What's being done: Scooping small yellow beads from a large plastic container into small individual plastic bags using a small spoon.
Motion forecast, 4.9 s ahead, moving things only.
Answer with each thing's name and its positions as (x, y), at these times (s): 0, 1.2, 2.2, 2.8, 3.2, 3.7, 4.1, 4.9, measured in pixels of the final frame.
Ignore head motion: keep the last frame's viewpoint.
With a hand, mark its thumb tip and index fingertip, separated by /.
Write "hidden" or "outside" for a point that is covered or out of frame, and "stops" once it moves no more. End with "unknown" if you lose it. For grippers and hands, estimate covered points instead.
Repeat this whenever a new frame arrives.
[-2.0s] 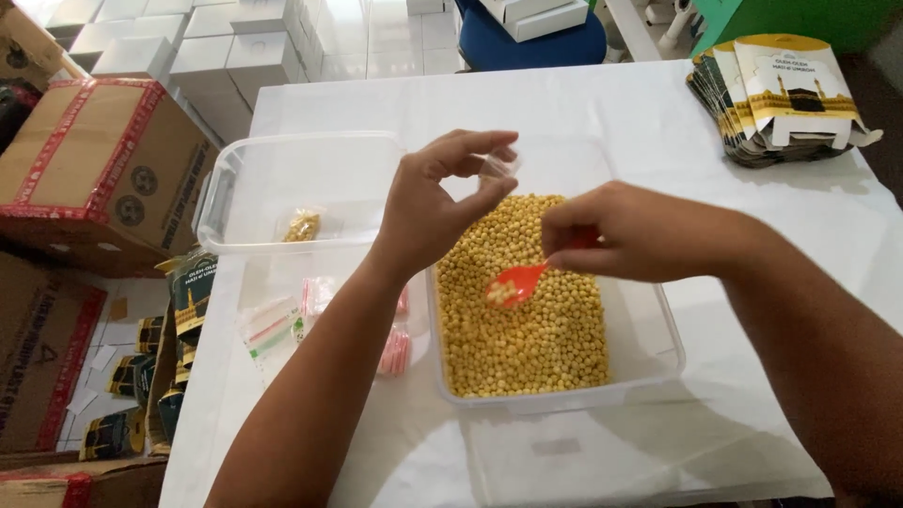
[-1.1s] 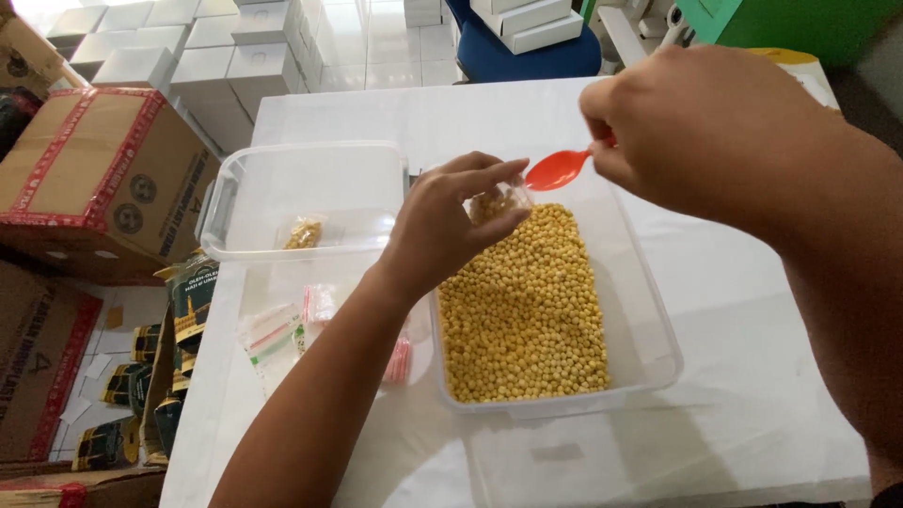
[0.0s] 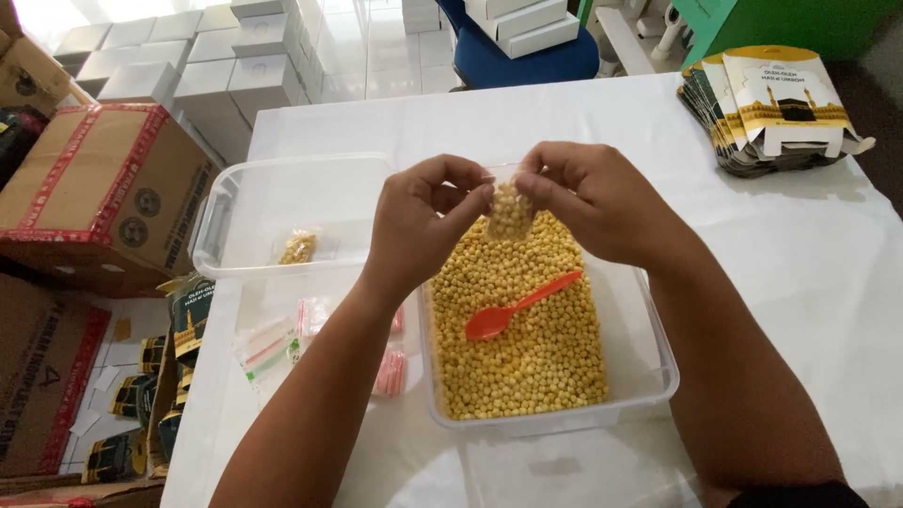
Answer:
small clear zip bag: (509, 205) (511, 215) (510, 216) (519, 225) (501, 220) (467, 162) (304, 192) (308, 240)
left hand: (498, 189)/(490, 179) (502, 195)/(499, 194) (498, 192)/(496, 191) (503, 204)/(502, 207) (484, 198)/(485, 203) (467, 182)/(445, 145) (305, 194)/(285, 153) (316, 342)/(331, 316)
right hand: (518, 180)/(517, 200) (515, 191)/(519, 193) (513, 192)/(517, 194) (508, 204)/(515, 206) (528, 198)/(532, 204) (516, 181)/(526, 183) (501, 205)/(518, 213) (506, 212)/(527, 218)

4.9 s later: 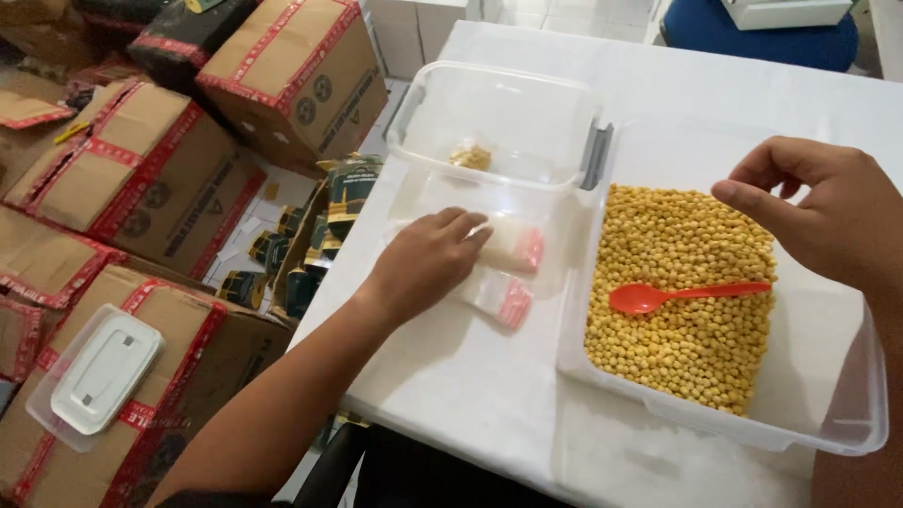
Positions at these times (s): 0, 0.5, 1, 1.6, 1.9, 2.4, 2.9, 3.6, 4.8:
small clear zip bag: hidden hidden (648, 115) (761, 146) (794, 168) (747, 185) (777, 168) (771, 175) (730, 162)
left hand: (464, 249)/(485, 230) (493, 246)/(492, 244) (654, 114)/(616, 101) (751, 89)/(727, 59) (823, 174)/(793, 170) (737, 179)/(724, 188) (779, 204)/(814, 134) (759, 208)/(813, 135) (752, 194)/(760, 138)
right hand: (717, 188)/(738, 203) (719, 189)/(735, 198) (729, 196)/(737, 196) (788, 159)/(793, 173) (759, 168)/(777, 187) (754, 173)/(771, 213) (796, 174)/(812, 199) (791, 176)/(792, 186) (696, 298)/(697, 285)

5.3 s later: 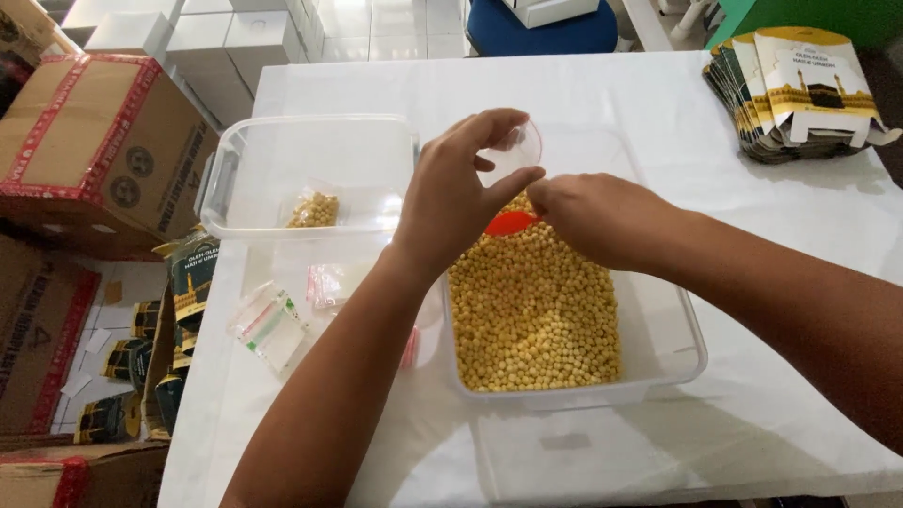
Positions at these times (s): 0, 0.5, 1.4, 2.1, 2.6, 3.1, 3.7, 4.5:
red plastic spoon: (532, 217) (524, 252) (610, 194) (607, 144) (601, 183) (526, 298) (613, 194) (621, 135)
small clear zip bag: (514, 148) (515, 152) (514, 162) (520, 185) (517, 156) (523, 146) (514, 165) (521, 175)
left hand: (540, 173)/(526, 117) (540, 176)/(528, 123) (543, 187)/(532, 133) (551, 204)/(541, 150) (551, 176)/(532, 138) (548, 168)/(530, 123) (548, 186)/(535, 140) (562, 198)/(549, 145)
right hand: (549, 211)/(552, 218) (535, 246)/(542, 246) (630, 189)/(645, 197) (624, 128)/(636, 144) (637, 172)/(631, 193) (536, 288)/(539, 296) (624, 189)/(635, 199) (637, 124)/(640, 135)

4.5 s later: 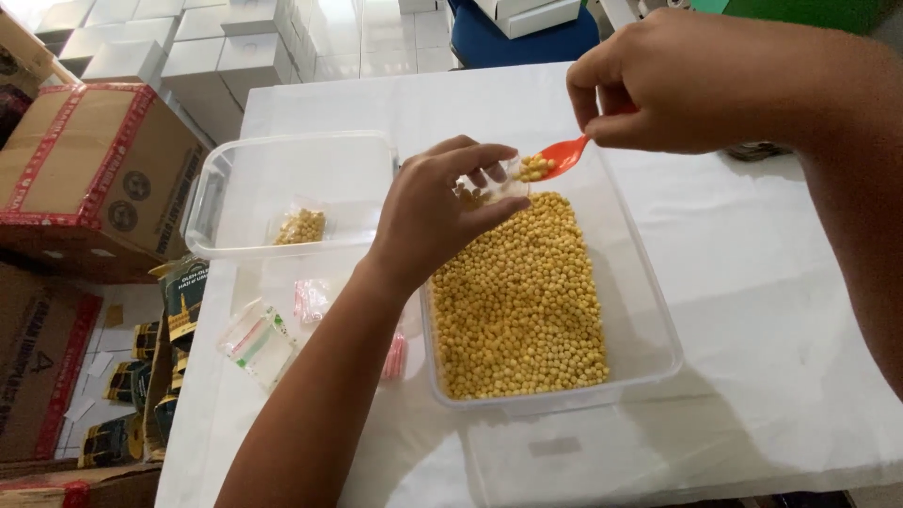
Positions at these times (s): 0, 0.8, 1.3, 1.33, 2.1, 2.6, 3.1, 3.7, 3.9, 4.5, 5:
red plastic spoon: (581, 143) (520, 282) (533, 266) (534, 263) (593, 138) (561, 149) (574, 184) (523, 282) stops
small clear zip bag: (491, 185) (498, 166) (496, 164) (496, 163) (487, 181) (487, 186) (488, 165) (487, 205) (493, 209) (503, 184) (508, 180)
left hand: (531, 206)/(517, 154) (517, 186)/(505, 140) (510, 179)/(503, 138) (510, 179)/(504, 138) (525, 198)/(511, 147) (528, 202)/(518, 155) (504, 171)/(485, 134) (523, 189)/(482, 160) (520, 188)/(494, 157) (506, 175)/(496, 141) (497, 154)/(495, 155)
right hand: (600, 131)/(604, 141) (538, 278)/(549, 283) (546, 256)/(549, 261) (547, 253)/(550, 260) (611, 131)/(630, 144) (589, 130)/(607, 145) (599, 172)/(612, 181) (494, 223)/(510, 180) (509, 201)/(507, 187) (494, 204)/(508, 196) (525, 151)/(527, 157)

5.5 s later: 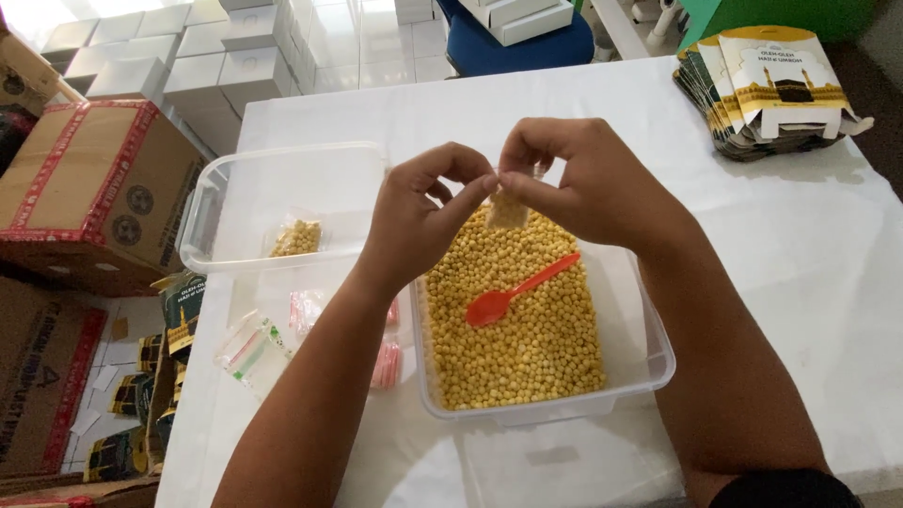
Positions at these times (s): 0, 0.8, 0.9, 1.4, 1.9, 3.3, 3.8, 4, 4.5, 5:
small clear zip bag: (508, 202) (331, 135) (314, 165) (333, 224) stops
left hand: (497, 178)/(495, 174) (327, 136)/(289, 78) (309, 163)/(284, 118) (297, 221)/(309, 223) (311, 388)/(327, 380) (487, 195)/(490, 137) (470, 189)/(455, 180) (509, 201)/(475, 220) (495, 198)/(479, 218) (483, 207)/(473, 214)
right hand: (502, 178)/(507, 181) (490, 188)/(506, 192) (489, 202)/(504, 207) (492, 201)/(507, 203) (496, 200)/(512, 200) (497, 208)/(499, 191) (507, 194)/(502, 202) (492, 204)/(502, 209) (492, 221)/(499, 223) (518, 200)/(522, 209)

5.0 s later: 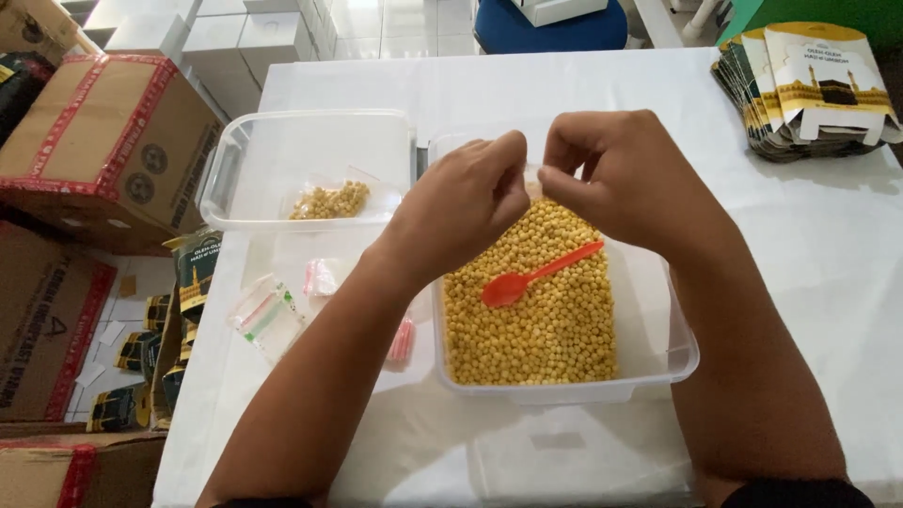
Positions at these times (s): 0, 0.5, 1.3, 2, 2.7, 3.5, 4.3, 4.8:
red plastic spoon: (539, 274) (539, 274) (539, 274) (539, 274) (536, 280) (518, 257) (609, 158) (585, 172)
small clear zip bag: (533, 178) (533, 162) (523, 165) (530, 161) (523, 165) (511, 160) (514, 188) (515, 193)
left hand: (517, 182)/(505, 188) (548, 178)/(553, 129) (546, 175)/(536, 131) (548, 171)/(546, 132) (538, 177)/(537, 145) (522, 181)/(521, 129) (535, 200)/(546, 161) (545, 218)/(532, 176)
right hand: (553, 177)/(557, 187) (536, 162)/(567, 136) (526, 155)/(559, 169) (526, 144)/(542, 159) (557, 285)/(557, 290) (526, 252)/(531, 254) (628, 155)/(637, 172) (613, 171)/(633, 193)

